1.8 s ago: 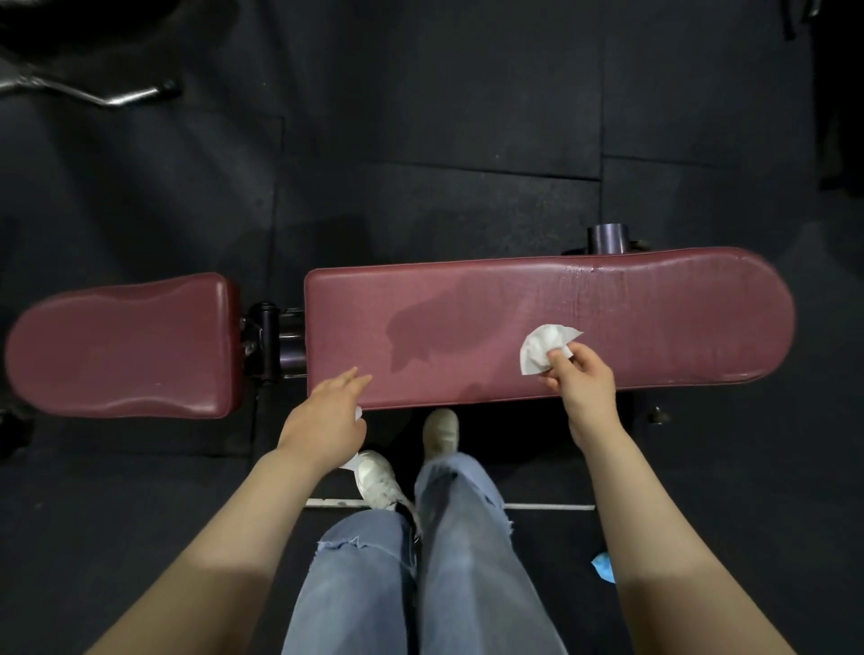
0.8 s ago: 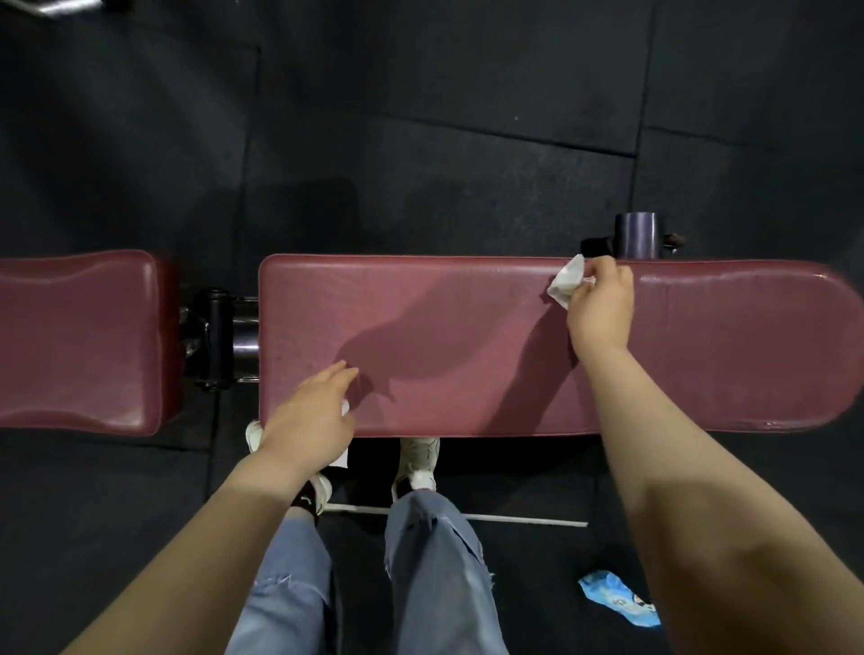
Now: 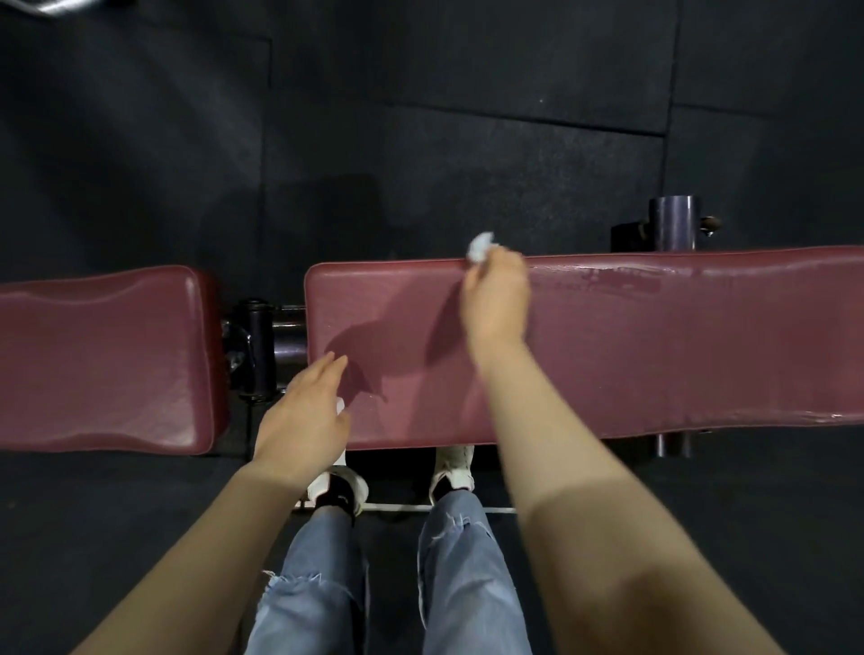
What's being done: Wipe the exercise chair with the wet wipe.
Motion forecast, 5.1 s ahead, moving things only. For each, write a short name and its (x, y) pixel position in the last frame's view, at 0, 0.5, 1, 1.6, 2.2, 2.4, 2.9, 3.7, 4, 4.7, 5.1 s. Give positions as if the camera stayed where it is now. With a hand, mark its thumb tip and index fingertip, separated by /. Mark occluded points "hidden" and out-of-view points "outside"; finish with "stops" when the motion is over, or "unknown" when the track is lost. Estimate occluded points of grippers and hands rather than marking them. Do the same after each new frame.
crumpled white wet wipe: (481, 247) (565, 273) (327, 331) (287, 383) (353, 365) (360, 398) (327, 411) (343, 427) (623, 425) (625, 409) (368, 431)
folded white wet wipe: (339, 452) (319, 469) (295, 472) (294, 500) (295, 501) (295, 513) (295, 517) (310, 525) (325, 531) (332, 521) (328, 517)
left hand: (340, 404)/(340, 348) (320, 420)/(315, 367) (297, 431)/(299, 381) (304, 460)/(308, 402) (297, 466)/(311, 414) (296, 476)/(313, 422) (300, 477)/(315, 423) (307, 497)/(311, 446) (319, 504)/(322, 451) (322, 486)/(317, 441) (320, 487)/(314, 446)
right hand: (485, 263)/(481, 265) (571, 282)/(574, 290) (338, 337)/(338, 335) (313, 386)/(306, 385) (374, 381)/(372, 377) (391, 417)/(388, 409) (357, 424)/(355, 418) (358, 441)/(360, 433) (624, 434)/(631, 438) (622, 430)/(629, 430) (378, 458)/(370, 453)

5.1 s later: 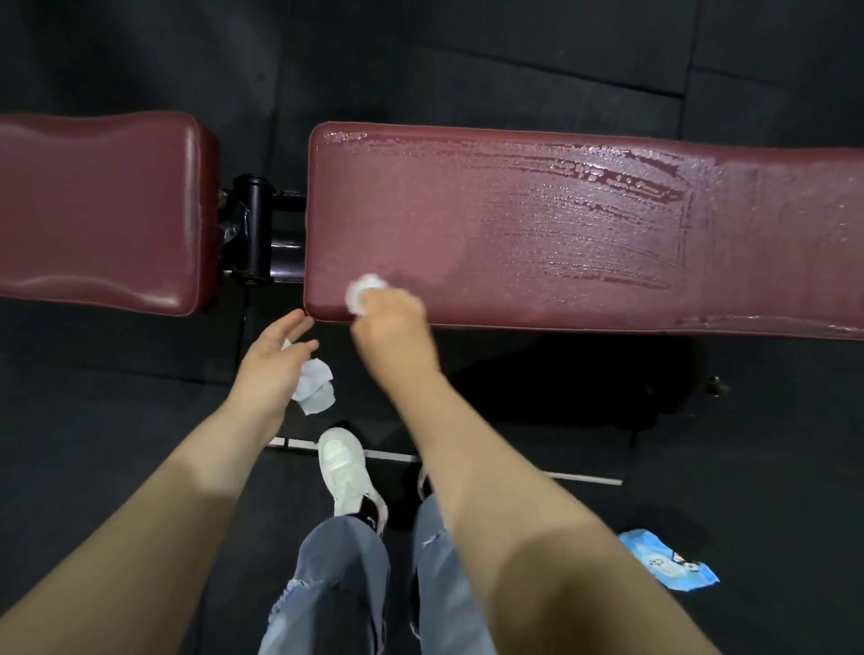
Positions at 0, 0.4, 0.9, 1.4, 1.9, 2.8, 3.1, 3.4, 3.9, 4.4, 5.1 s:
crumpled white wet wipe: (363, 292) (426, 327) (673, 312) (660, 164) (603, 271) (544, 160) (526, 273) (590, 148) (512, 211) (462, 290) (437, 197)
folded white wet wipe: (313, 385) (306, 402) (352, 396) (389, 386) (393, 350) (370, 355) hidden hidden hidden (334, 335) (318, 354)
left hand: (307, 349)/(304, 311) (303, 360)/(302, 323) (347, 355)/(327, 317) (373, 353)/(341, 307) (388, 345)/(360, 291) (363, 346)/(360, 288) (363, 346)/(358, 286) (359, 344)/(363, 283) (354, 340)/(363, 284) (330, 330)/(350, 283) (321, 326)/(341, 270)
right hand: (371, 323)/(364, 317) (461, 353)/(453, 342) (687, 337)/(689, 334) (673, 179)/(665, 181) (605, 291)/(593, 284) (557, 162)/(571, 151) (545, 272)/(543, 275) (610, 145)/(614, 146) (534, 212)/(530, 211) (484, 296)/(476, 290) (444, 193)/(456, 186)

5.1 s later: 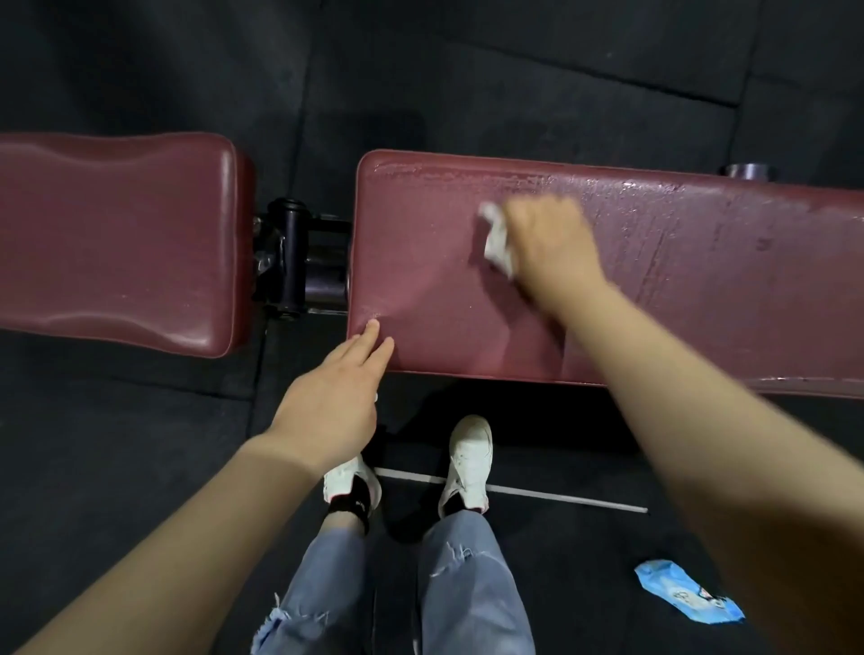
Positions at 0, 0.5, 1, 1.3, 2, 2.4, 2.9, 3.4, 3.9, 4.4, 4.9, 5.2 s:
crumpled white wet wipe: (495, 238) (479, 242) (446, 206) (392, 309) (349, 219) (339, 294) (483, 190) (488, 237) hidden hidden hidden hidden
folded white wet wipe: (367, 416) (355, 433) (350, 446) (344, 449) (341, 452) (337, 447) (326, 455) outside hidden hidden hidden hidden
left hand: (370, 383)/(392, 321) (351, 377)/(380, 324) (340, 399)/(349, 333) (334, 404)/(343, 342) (327, 413)/(341, 356) (325, 406)/(335, 352) (311, 407)/(321, 341) (201, 613)/(228, 461) unknown
right hand: (504, 233)/(518, 226) (491, 272)/(492, 238) (457, 192)/(460, 193) (424, 340)/(413, 344) (373, 216)/(364, 206) (373, 294)/(354, 288) (498, 203)/(507, 204) (532, 242)/(507, 272) unknown

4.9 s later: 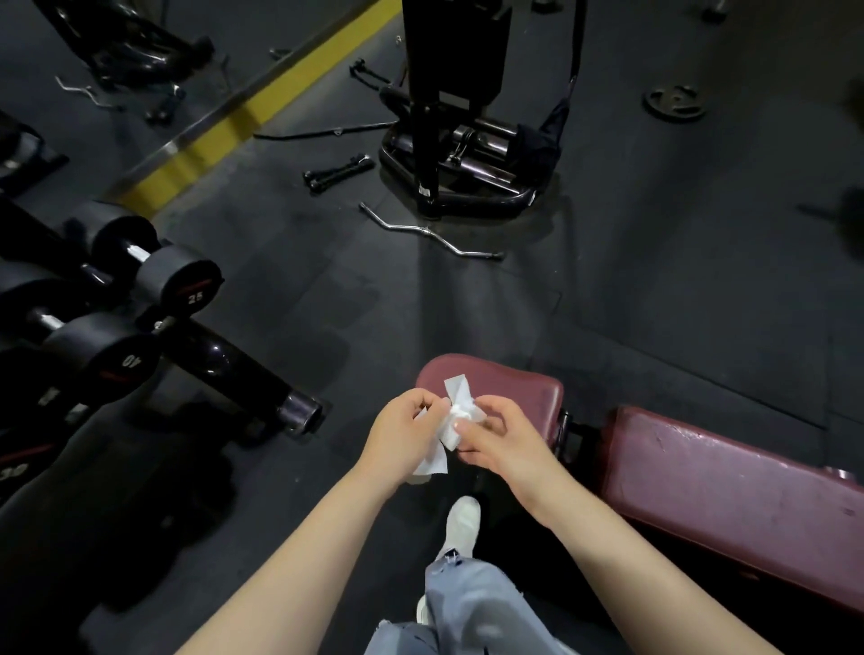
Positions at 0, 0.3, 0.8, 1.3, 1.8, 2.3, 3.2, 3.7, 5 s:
crumpled white wet wipe: (460, 409) (465, 354) (460, 311) (430, 340) (480, 391) (531, 367) (490, 371) (481, 377) (480, 401)
folded white wet wipe: (432, 459) (429, 395) (414, 334) (390, 353) (402, 380) (410, 381) (407, 381) (401, 384) (403, 392)
left hand: (443, 400)/(447, 417) (454, 359)/(453, 352) (435, 294)/(450, 285) (425, 336)/(425, 340) (425, 367)/(431, 368) (415, 364)/(427, 357) (410, 369)/(429, 363) (405, 373)/(427, 365) (408, 379)/(428, 363)
right hand: (457, 421)/(470, 404) (471, 372)/(472, 349) (482, 321)/(470, 308) (426, 349)/(425, 331) (482, 392)/(477, 391) (533, 369)/(539, 375) (493, 377)/(498, 376) (486, 384)/(488, 384) (484, 404)/(486, 407)

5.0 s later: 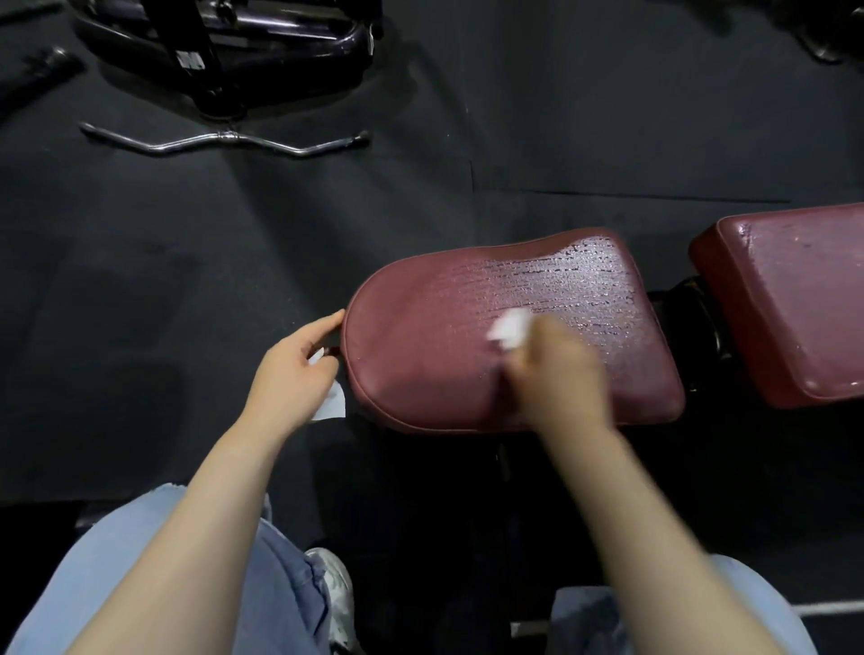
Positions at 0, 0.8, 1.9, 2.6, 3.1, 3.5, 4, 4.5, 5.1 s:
crumpled white wet wipe: (510, 328) (502, 372) (631, 392) (594, 219) (585, 227) (580, 319) (542, 317) (507, 338) (457, 241)
folded white wet wipe: (328, 398) (320, 424) (335, 409) (337, 396) (340, 385) (336, 385) (331, 384) (330, 379) (340, 384)
left hand: (323, 363)/(353, 307) (316, 390)/(352, 331) (325, 374)/(350, 323) (319, 363)/(352, 325) (328, 352)/(355, 305) (325, 351)/(356, 306) (320, 358)/(354, 308) (322, 352)/(357, 306) (330, 355)/(362, 306)
right hand: (524, 330)/(528, 335) (517, 380)/(518, 380) (642, 410)/(650, 400) (594, 222)/(612, 224) (588, 230)/(606, 233) (578, 324)/(594, 333) (553, 313)/(559, 317) (512, 329)/(525, 329) (465, 235)/(475, 237)

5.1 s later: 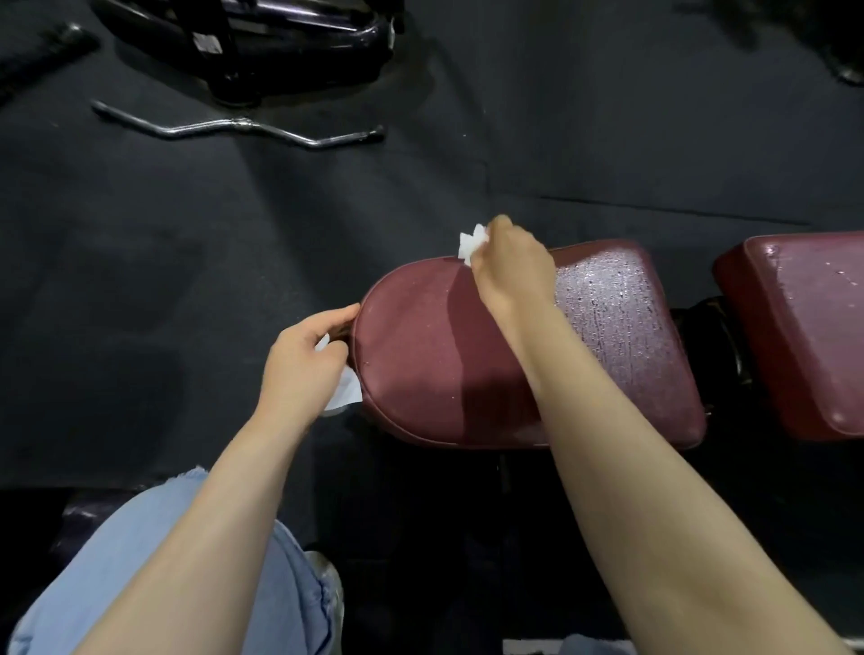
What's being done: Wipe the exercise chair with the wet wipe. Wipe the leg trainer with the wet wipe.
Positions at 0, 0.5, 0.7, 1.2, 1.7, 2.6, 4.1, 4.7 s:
crumpled white wet wipe: (473, 244) (433, 249) (413, 381) (389, 394) (359, 371) (384, 425) hidden hidden
folded white wet wipe: (343, 388) (347, 388) (342, 387) (346, 389) (325, 390) (334, 386) hidden hidden
left hand: (335, 357)/(371, 307) (338, 356)/(368, 305) (330, 358)/(366, 308) (332, 352)/(353, 308) (313, 357)/(348, 335) (317, 342)/(350, 304) unknown
right hand: (482, 238)/(491, 241) (446, 238)/(454, 241) (431, 391)/(439, 387) (414, 409)/(415, 401) (383, 376)/(384, 380) (418, 443)/(409, 430) unknown

